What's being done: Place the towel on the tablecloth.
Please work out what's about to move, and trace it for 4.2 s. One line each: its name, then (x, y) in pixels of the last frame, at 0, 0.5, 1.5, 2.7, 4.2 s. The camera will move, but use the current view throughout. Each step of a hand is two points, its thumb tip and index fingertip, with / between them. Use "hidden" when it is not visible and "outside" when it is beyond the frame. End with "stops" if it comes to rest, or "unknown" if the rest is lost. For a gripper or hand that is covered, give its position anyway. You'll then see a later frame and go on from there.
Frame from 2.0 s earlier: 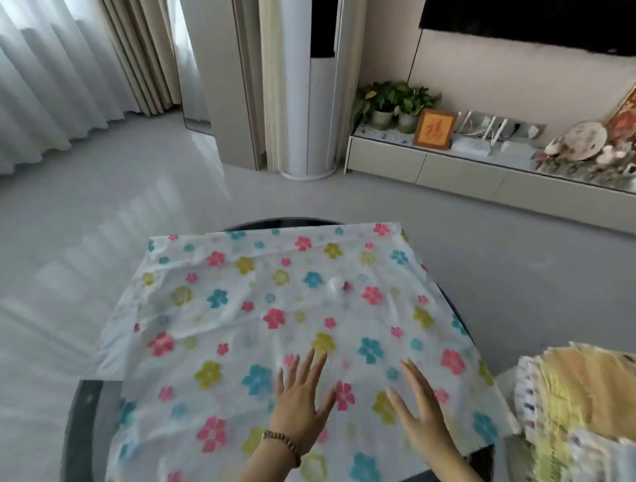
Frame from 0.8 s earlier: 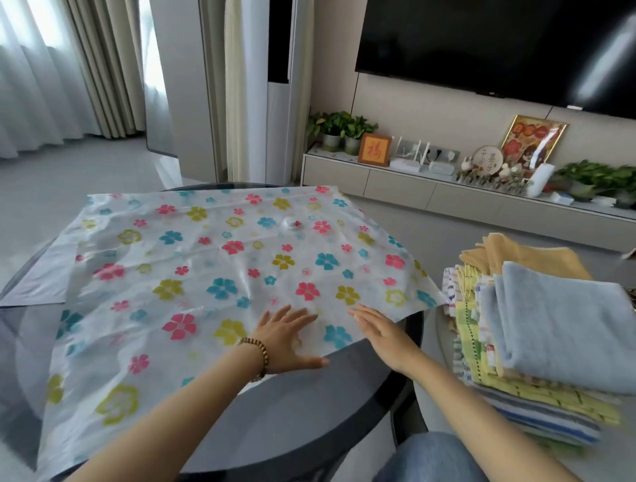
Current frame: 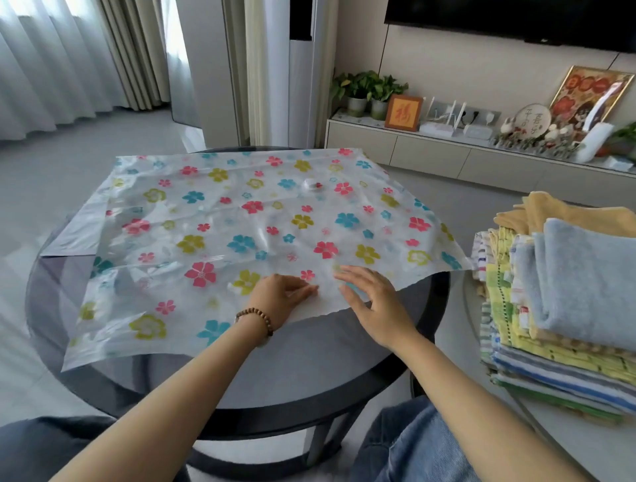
floral plastic storage bag: (253, 238) (259, 236) (278, 234) (286, 238) (261, 238)
gray towel: (588, 283) (588, 283) (593, 299) (604, 311) (356, 263)
left hand: (315, 284)/(312, 290) (336, 184)/(342, 199) (417, 208)/(395, 228) (424, 215)/(394, 232) (370, 155)/(381, 178)
right hand: (340, 285)/(332, 275) (400, 251)/(378, 244) (571, 262)/(550, 228) (568, 280)/(532, 233) (413, 231)/(402, 237)

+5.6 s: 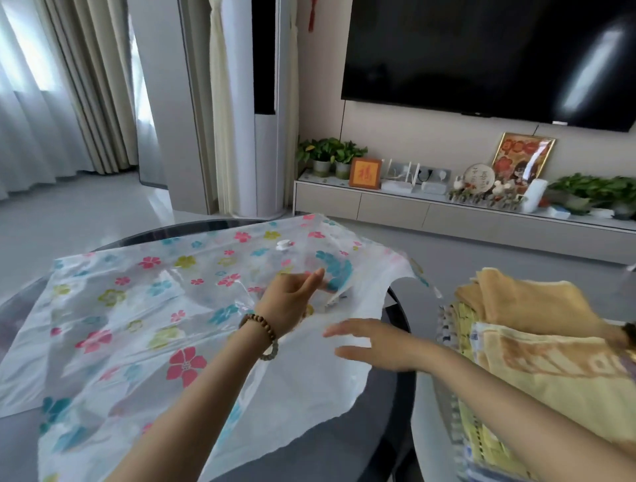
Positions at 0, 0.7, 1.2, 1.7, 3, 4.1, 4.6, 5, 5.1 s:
floral plastic storage bag: (214, 323) (257, 341) (259, 345) (240, 352) (195, 350) (197, 322) (214, 341) (235, 342) (238, 343)
pale yellow towel with orange bands: (561, 388) (564, 397) (579, 402) (467, 340) (306, 397) (284, 287) stops
left hand: (321, 265)/(334, 286) (352, 298)/(360, 310) (349, 296)/(352, 308) (342, 281)/(352, 299) (301, 297)/(311, 316) (280, 262)/(269, 300) (306, 294)/(297, 333) (318, 312)/(316, 338) (323, 334)/(318, 326)
right hand: (333, 352)/(319, 334) (536, 375)/(528, 334) (549, 371)/(547, 363) (494, 298)/(476, 311) (336, 384)/(351, 396) (265, 304)/(266, 298) (489, 397)/(470, 341) (547, 367)/(590, 350) (558, 375)/(574, 371)

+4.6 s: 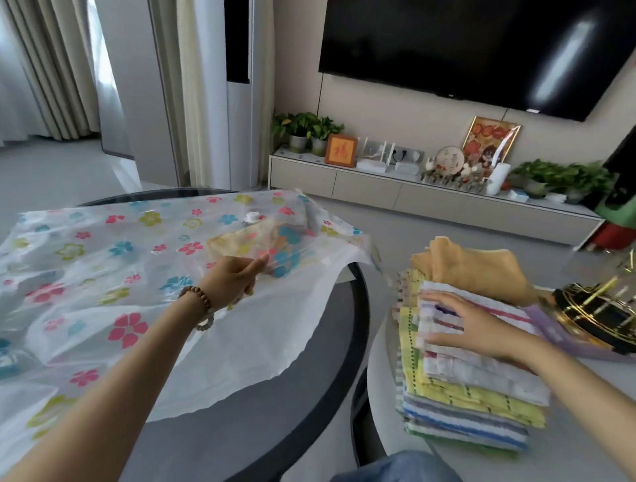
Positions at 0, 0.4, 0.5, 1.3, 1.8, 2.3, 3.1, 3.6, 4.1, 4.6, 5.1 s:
floral plastic storage bag: (174, 293) (195, 294) (198, 295) (169, 289) (132, 280) (135, 277) (231, 288) (238, 293) (193, 301) (159, 289) (146, 292)
white towel with red, blue and brown stripes: (477, 338) (478, 339) (481, 339) (442, 313) (235, 317) (218, 267) (218, 231) stops
yellow and green checked towel: (472, 396) (472, 396) (472, 396) (472, 396) (472, 396) (472, 396) (472, 396) (489, 366) (480, 363) (253, 265) (262, 272)
left hand: (266, 252)/(257, 288) (277, 269)/(274, 293) (280, 289)/(277, 282) (215, 331)/(214, 339) (161, 214)/(178, 231) (168, 213)/(182, 232) (359, 283)/(343, 285) (355, 289)/(343, 288) (275, 251)/(283, 256) (178, 212)/(192, 213) (188, 217)/(202, 218)
right hand: (422, 339)/(414, 296) (478, 318)/(516, 306) (485, 324)/(501, 323) (466, 271)/(459, 266) (247, 265)/(241, 277) (221, 285)/(227, 278) (488, 336)/(495, 306) (480, 334)/(501, 331) (480, 295)/(445, 274) (296, 237)/(268, 247) (233, 313)/(245, 273)

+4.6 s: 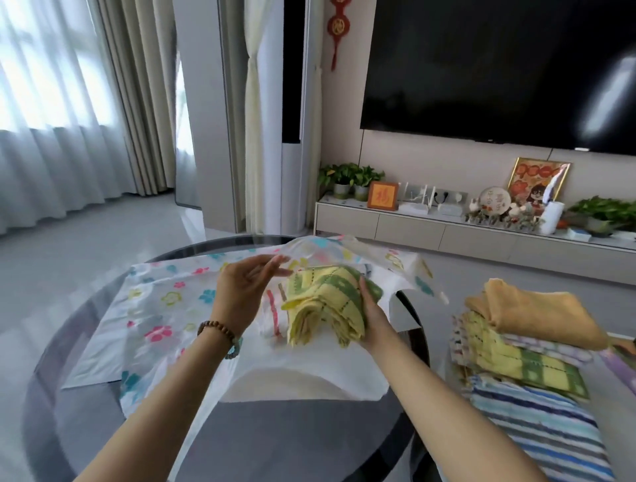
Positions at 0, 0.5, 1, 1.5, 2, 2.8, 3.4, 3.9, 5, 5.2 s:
floral plastic storage bag: (263, 318) (257, 320) (262, 302) (264, 315) (275, 333) (277, 332) (260, 319) (261, 316) (277, 331) (274, 328)
yellow and green checked towel: (328, 301) (333, 308) (342, 296) (347, 306) stops
blue striped towel: (542, 432) (542, 432) (542, 432) (542, 432) (532, 435) (540, 403) (327, 327) (293, 326) (287, 330) (287, 330)
white towel with green and dark stripes: outside outside outside outside outside outside outside outside (521, 439) (523, 430)
left hand: (279, 259)/(287, 259) (287, 262)/(295, 263) (287, 263)/(297, 268) (310, 292)/(318, 297) (359, 338)/(348, 327) (364, 336)/(353, 330) (331, 244)/(329, 264) (327, 260)/(328, 281) (369, 339)/(356, 338) (367, 345)/(354, 336)
right hand: (359, 278)/(333, 286) (305, 343)/(313, 309) (293, 305)/(297, 299) (391, 371)/(378, 356) (530, 412)/(564, 394) (533, 375)/(525, 363) (338, 307)/(331, 303) (312, 336)/(316, 320) (529, 406)/(573, 414) (524, 392)/(539, 385)

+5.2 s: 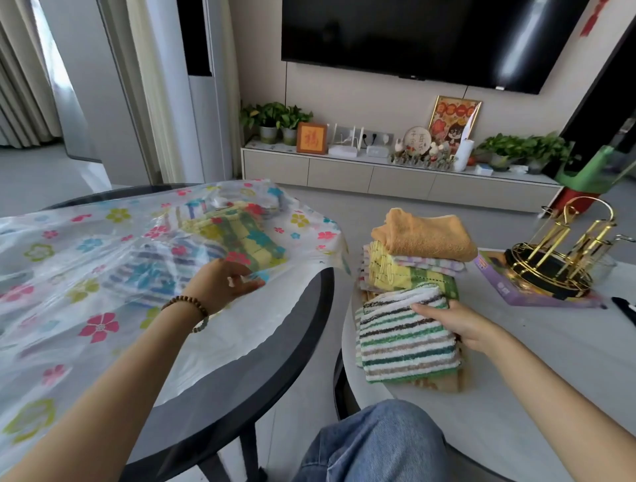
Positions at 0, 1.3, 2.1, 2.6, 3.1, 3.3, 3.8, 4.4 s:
floral plastic storage bag: (159, 278) (125, 269) (177, 279) (177, 279) (143, 285) (133, 275) (113, 242) (112, 256)
white towel with green and dark stripes: (405, 335) (241, 233) stops
pale yellow towel with orange bands: (432, 382) (432, 382) (413, 346) (400, 327) (299, 334) (273, 347) (165, 227) (162, 231)
left hand: (261, 282)/(251, 275) (218, 211)/(226, 220) (382, 302)/(373, 294) (377, 301)/(371, 304) (209, 314)/(212, 303) (171, 267)/(178, 276) (54, 143)/(80, 152) (89, 190)/(103, 182)
right hand: (404, 304)/(423, 297) (259, 260)/(258, 257) (421, 331)/(434, 339) (408, 300)/(392, 307) (317, 303)/(303, 310) (291, 305)/(276, 313) (196, 201)/(170, 201) (189, 241)/(197, 237)

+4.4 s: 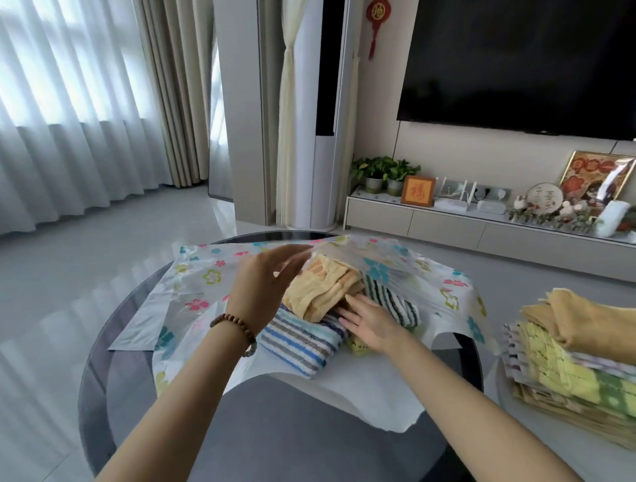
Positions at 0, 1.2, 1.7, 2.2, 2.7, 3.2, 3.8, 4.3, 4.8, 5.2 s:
floral plastic storage bag: (303, 313) (428, 318) (428, 318) (428, 318) (428, 318) (301, 339) (292, 327) (314, 319) (317, 318) (313, 313)
orange towel: (588, 325) (613, 332) (623, 310) (496, 363) (452, 367) (457, 402) (436, 440) (329, 314) (324, 335) (318, 310)
left hand: (308, 257)/(312, 248) (580, 324)/(570, 344) (586, 290)/(576, 299) (451, 345)/(446, 332) (337, 416)/(341, 360) (335, 429)/(334, 389) (318, 295)/(327, 314) (311, 229)/(323, 241) (304, 248)/(318, 260) (313, 243)/(331, 260)
right hand: (343, 298)/(344, 293) outside outside (531, 353)/(505, 354) (488, 349)/(460, 345) (488, 383)/(460, 381) (474, 414)/(437, 400) (351, 290)/(341, 287) (340, 337)/(381, 298) (291, 344)/(288, 312)

